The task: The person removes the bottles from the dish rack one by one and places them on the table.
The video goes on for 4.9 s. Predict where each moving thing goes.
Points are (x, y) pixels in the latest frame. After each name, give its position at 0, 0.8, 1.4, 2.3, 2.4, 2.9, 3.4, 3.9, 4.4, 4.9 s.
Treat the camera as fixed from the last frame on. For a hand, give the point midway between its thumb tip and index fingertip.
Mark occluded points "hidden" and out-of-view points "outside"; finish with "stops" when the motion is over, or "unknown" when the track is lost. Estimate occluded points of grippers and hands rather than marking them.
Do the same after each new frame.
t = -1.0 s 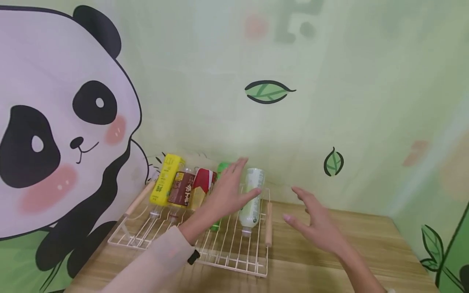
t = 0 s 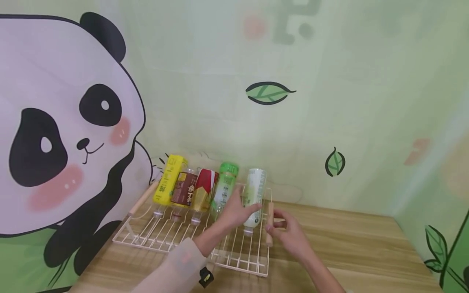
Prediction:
white and pale green bottle: (253, 200) (253, 199) (257, 198) (280, 197) (280, 200) (281, 213) (284, 216) (293, 217) (365, 209) (403, 220)
left hand: (247, 190) (247, 202) (250, 202) (258, 195) (259, 198) (264, 206) (267, 210) (264, 194) (227, 175) (225, 183)
right hand: (262, 212) (265, 213) (268, 214) (295, 193) (287, 197) (273, 206) (276, 211) (289, 211) (347, 205) (383, 211)

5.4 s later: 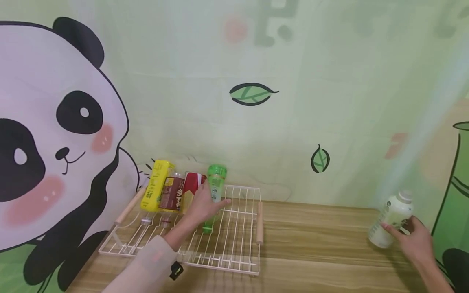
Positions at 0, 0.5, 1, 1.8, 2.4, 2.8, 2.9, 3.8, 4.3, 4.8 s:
green bottle with green cap: (214, 195) (218, 194) (218, 196) (221, 197) (236, 191) (259, 199) (262, 203) (260, 217) (260, 216) (271, 205)
left hand: (217, 186) (217, 190) (217, 196) (219, 200) (229, 191) (247, 197) (250, 200) (252, 209) (252, 208) (237, 193)
right hand: (376, 212) (375, 216) (375, 218) (375, 233) (336, 209) (289, 194) (279, 195) (256, 209) (255, 208) (270, 199)

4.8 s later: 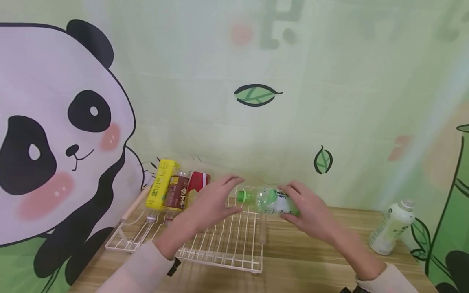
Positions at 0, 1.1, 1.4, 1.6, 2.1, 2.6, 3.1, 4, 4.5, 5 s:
green bottle with green cap: (276, 202) (364, 212) (366, 216) (366, 217) (363, 222) (363, 222) (363, 222) (365, 218) stops
red and gold label bottle: (196, 190) (195, 194) (196, 195) (197, 195) (200, 195) (202, 197) (204, 196) (250, 205) (258, 217) (260, 217)
left hand: (241, 192) (196, 186) (197, 187) (198, 188) (200, 188) (201, 191) (203, 196) (246, 202) (254, 210) (256, 210)
right hand: (273, 198) (351, 205) (353, 209) (353, 210) (352, 214) (351, 220) (350, 226) (272, 201) (258, 211) (259, 211)

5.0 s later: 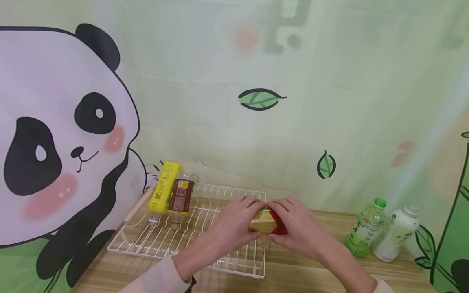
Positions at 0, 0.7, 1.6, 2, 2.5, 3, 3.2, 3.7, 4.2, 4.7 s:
red and gold label bottle: (264, 221) (284, 212) (331, 216) (335, 221) (336, 226) (334, 231) (334, 230) (334, 230) (339, 225) (339, 225)
dark brown label bottle: (181, 198) (181, 198) (182, 195) (183, 194) (185, 195) (186, 196) (187, 195) (191, 194) (209, 194) (244, 203)
left hand: (259, 214) (233, 195) (185, 192) (182, 192) (184, 193) (184, 195) (184, 195) (189, 196) (205, 194) (235, 202)
right hand: (262, 215) (283, 208) (322, 208) (325, 213) (325, 217) (324, 222) (325, 222) (327, 233) (320, 242) (297, 222)

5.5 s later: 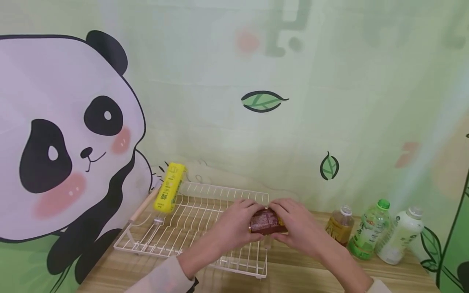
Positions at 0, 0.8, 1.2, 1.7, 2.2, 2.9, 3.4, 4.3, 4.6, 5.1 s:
dark brown label bottle: (266, 221) (266, 217) (277, 209) (297, 210) (308, 216) (308, 226) (308, 228) (310, 230) (309, 230) (311, 217)
yellow label bottle: (168, 192) (168, 192) (168, 192) (171, 187) (171, 187) (174, 188) (176, 190) (198, 190) (208, 190) (236, 196)
left hand: (259, 216) (260, 211) (231, 189) (176, 182) (172, 184) (175, 190) (174, 195) (195, 190) (203, 192) (227, 198)
right hand: (264, 215) (267, 214) (278, 207) (292, 208) (301, 215) (301, 225) (303, 228) (306, 232) (307, 237) (299, 218)

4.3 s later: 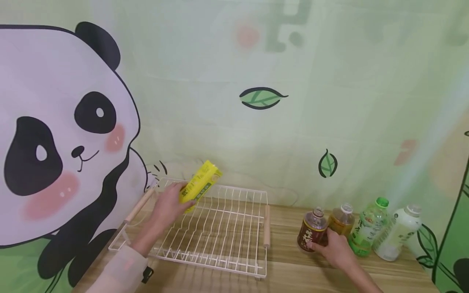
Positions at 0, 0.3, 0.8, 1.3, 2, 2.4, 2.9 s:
dark brown label bottle: (312, 231) (311, 231) (319, 222) stops
yellow label bottle: (195, 189) (205, 189) (234, 195) (258, 208) (262, 211) (274, 205) hidden
left hand: (192, 189) (200, 191) (225, 197) (249, 204) (255, 205) (234, 194) unknown
right hand: (305, 231) (306, 235) (299, 217) (263, 204) (262, 208) (272, 205) unknown

